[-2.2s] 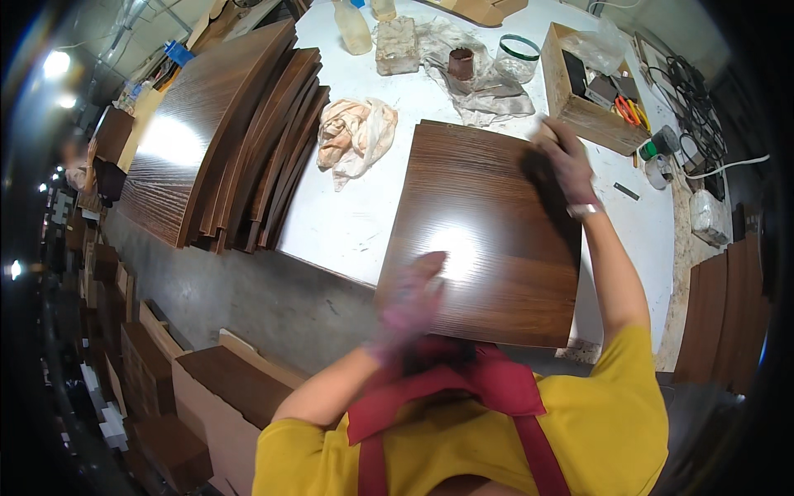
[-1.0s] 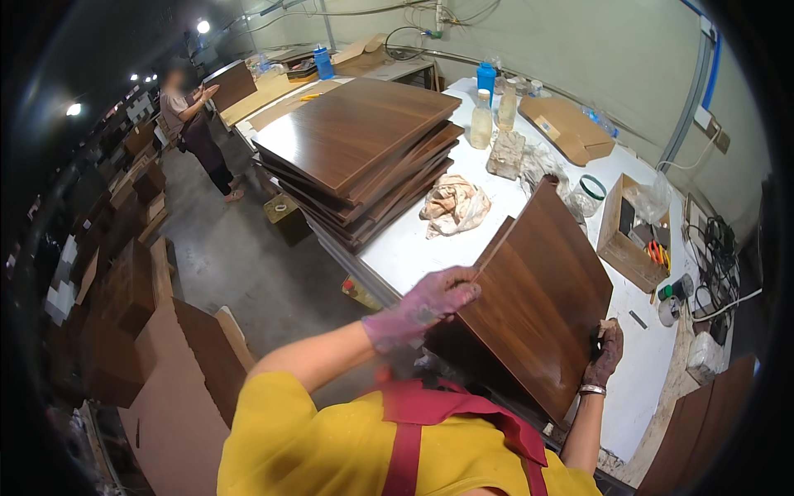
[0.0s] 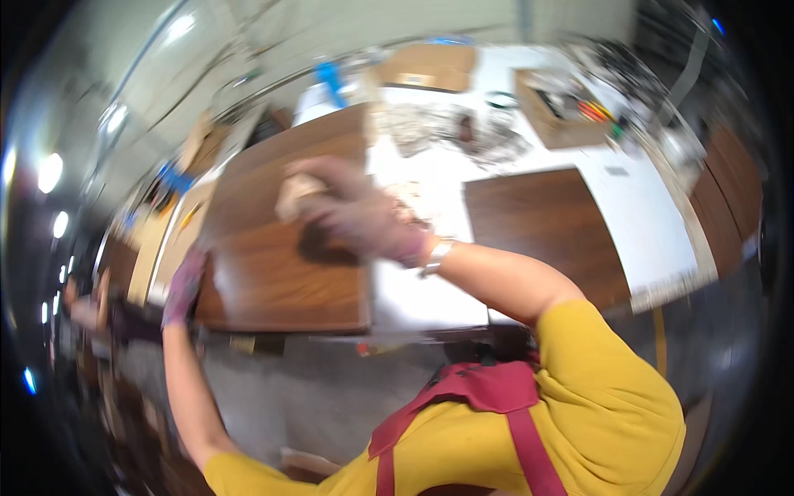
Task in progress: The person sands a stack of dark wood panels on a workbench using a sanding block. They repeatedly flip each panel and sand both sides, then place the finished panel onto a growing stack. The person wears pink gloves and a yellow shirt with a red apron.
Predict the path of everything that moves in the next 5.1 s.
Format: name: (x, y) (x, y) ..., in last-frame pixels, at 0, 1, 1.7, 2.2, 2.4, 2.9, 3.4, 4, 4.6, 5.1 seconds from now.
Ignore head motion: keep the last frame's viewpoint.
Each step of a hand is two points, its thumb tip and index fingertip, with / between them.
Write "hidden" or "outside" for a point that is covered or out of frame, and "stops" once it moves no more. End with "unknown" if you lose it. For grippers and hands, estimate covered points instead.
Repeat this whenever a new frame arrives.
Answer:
small tan sanding block: (298, 196) (636, 237) (623, 227) (469, 172) (479, 176) (519, 171) (595, 165) (595, 177) (591, 174) (623, 260)
dark wood panel: (285, 229) (277, 192) stops
left hand: (200, 264)/(199, 250) (535, 250)/(536, 236) (506, 210)/(501, 189) (554, 239)/(546, 215) (553, 243)/(547, 221) (549, 241)/(546, 215) (540, 240)/(540, 215) (533, 241)/(536, 215) (532, 238)/(536, 213) (530, 235)/(535, 211)
right hand: (303, 207)/(295, 171) (646, 238)/(635, 228) (628, 231)/(618, 220) (469, 174)/(465, 168) (474, 175)/(471, 171) (517, 172)/(514, 171) (591, 163)/(587, 158) (597, 178)/(588, 171) (593, 175)/(586, 165) (625, 260)/(617, 252)

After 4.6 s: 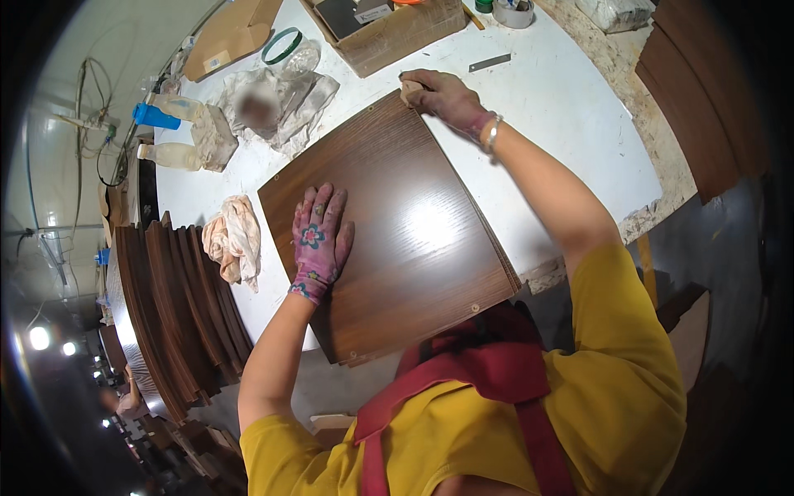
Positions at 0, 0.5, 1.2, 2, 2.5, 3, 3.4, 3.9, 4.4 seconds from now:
small tan sanding block: (411, 92) (486, 223) (533, 294) (473, 309) (336, 363) (522, 308) (536, 285) (525, 279) (477, 234)
left hand: (347, 226)/(340, 193) (346, 222)/(338, 190) (349, 238)/(345, 208) (354, 253)/(349, 222) (360, 249)/(353, 217) (351, 251)/(348, 223) (349, 252)/(345, 223) (348, 251)/(345, 224) (402, 270)/(396, 244)
right hand: (409, 95)/(401, 81) (484, 230)/(478, 207) (521, 306)/(534, 287) (467, 314)/(484, 299) (336, 369)/(337, 361) (508, 311)/(528, 292) (519, 284)/(540, 270) (518, 279)/(533, 268) (479, 248)/(469, 212)

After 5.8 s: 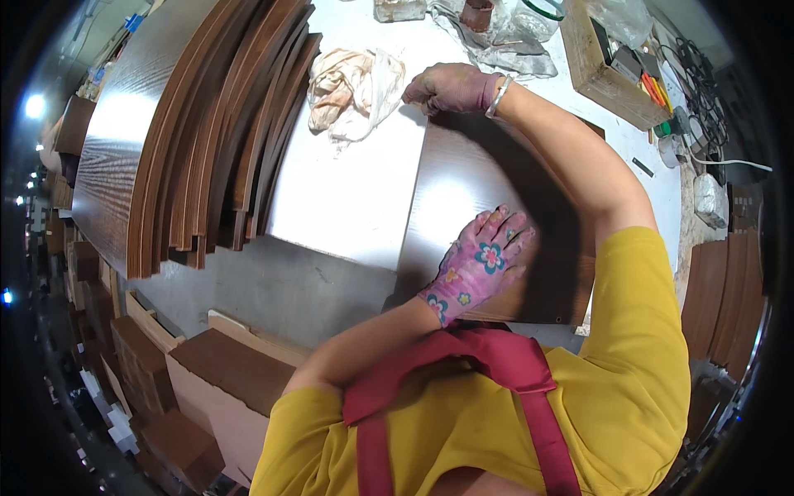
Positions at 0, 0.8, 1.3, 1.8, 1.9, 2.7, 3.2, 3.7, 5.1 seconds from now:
small tan sanding block: (414, 102) (555, 255) (559, 238) (681, 244) (682, 230) (598, 280) (595, 236) (436, 87) (605, 137)
dark wood panel: (496, 211) (496, 211) (479, 181) (612, 188) (549, 281) (500, 224) stops
left hand: (517, 270)/(525, 230) (514, 202)/(525, 166) (495, 60)/(471, 52) (576, 225)/(639, 208) (499, 370)/(562, 342) (561, 285)/(583, 254) (464, 141)/(465, 125) (529, 210)/(532, 174) (501, 202)/(514, 165)
right hand: (428, 108)/(409, 100) (551, 259)/(559, 236) (565, 244)/(571, 231) (694, 261)/(689, 237) (696, 248)/(689, 219) (613, 282)/(599, 261) (608, 239)/(596, 219) (432, 87)/(431, 73) (607, 141)/(604, 126)

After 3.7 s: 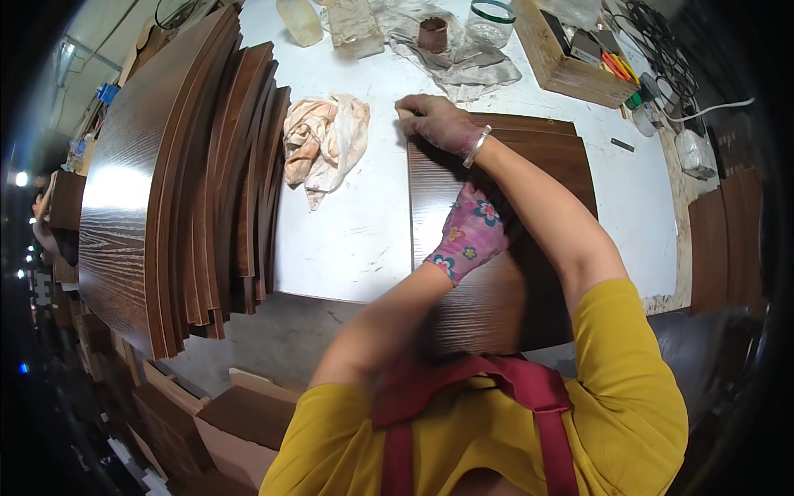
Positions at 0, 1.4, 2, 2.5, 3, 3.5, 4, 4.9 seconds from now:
small tan sanding block: (407, 120) (579, 127) (579, 142) (590, 205) (592, 345) (573, 344) (551, 341) (446, 352)
left hand: (519, 218)/(516, 183) (491, 217)/(496, 178) (484, 218)/(491, 180) (481, 212)/(491, 176) (485, 198)/(488, 164) (477, 218)/(489, 190) (482, 218)/(490, 189) (489, 220)/(495, 190)
right hand: (404, 121)/(399, 107) (581, 130)/(575, 116) (582, 140)/(572, 126) (593, 212)/(585, 191) (591, 349)/(591, 331) (569, 346)/(582, 333) (542, 341)/(562, 332) (447, 347)/(457, 337)

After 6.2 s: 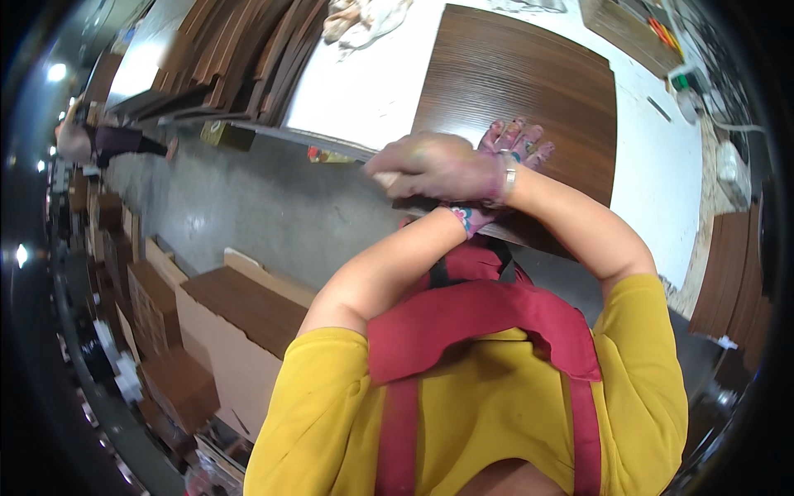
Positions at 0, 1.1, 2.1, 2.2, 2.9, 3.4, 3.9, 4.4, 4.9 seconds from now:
small tan sanding block: (387, 179) (431, 14) (612, 184) (612, 182) outside outside outside (591, 106) (604, 155)
dark wood panel: (515, 118) (515, 118) (519, 135) (519, 130) outside (182, 20) (173, 22) outside outside
left hand: (537, 185)/(545, 147) (539, 187)/(542, 142) (416, 200)/(408, 187) (421, 202)/(410, 185) (84, 109)/(104, 95) (121, 64)/(125, 63) (121, 68)/(126, 62) (328, 125)/(356, 124) (480, 107)/(491, 73)
right hand: (397, 191)/(379, 169) (439, 14)/(424, 9) (625, 194)/(615, 168) (626, 191)/(616, 167) outside outside outside (610, 108)/(587, 94) (620, 163)/(605, 147)

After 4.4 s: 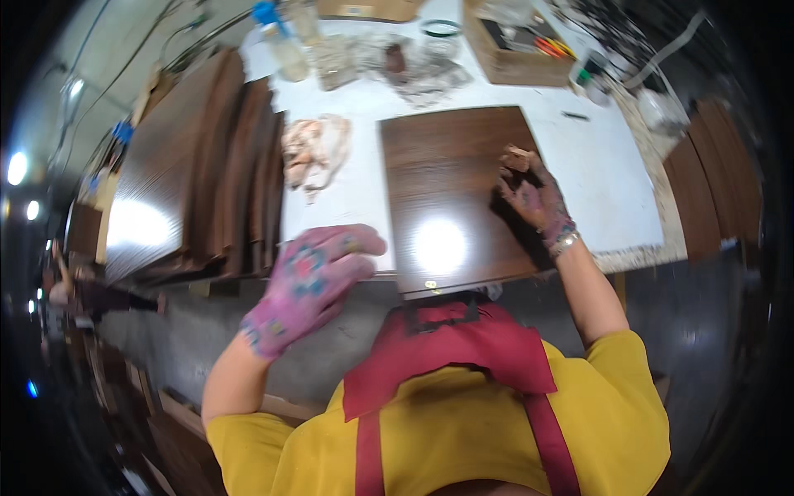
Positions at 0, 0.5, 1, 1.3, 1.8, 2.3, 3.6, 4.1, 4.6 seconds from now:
small tan sanding block: (516, 159) (543, 188) (428, 102) (380, 112) (410, 108) (512, 99) (525, 119) (532, 140) (543, 171)
left hand: (340, 272)/(361, 267) (434, 200)/(431, 167) (443, 176)/(436, 156) (446, 181)/(438, 161) (442, 175)/(435, 150) (430, 177)/(429, 147) (469, 185)/(476, 159) (468, 182)/(475, 155) unknown
right hand: (530, 152)/(510, 151) (559, 187)/(541, 181) (426, 106)/(425, 98) (379, 113)/(381, 110) (406, 108)/(410, 110) (510, 99)/(511, 100) (526, 119)/(521, 113) (535, 142)/(527, 136) (547, 174)/(538, 166)

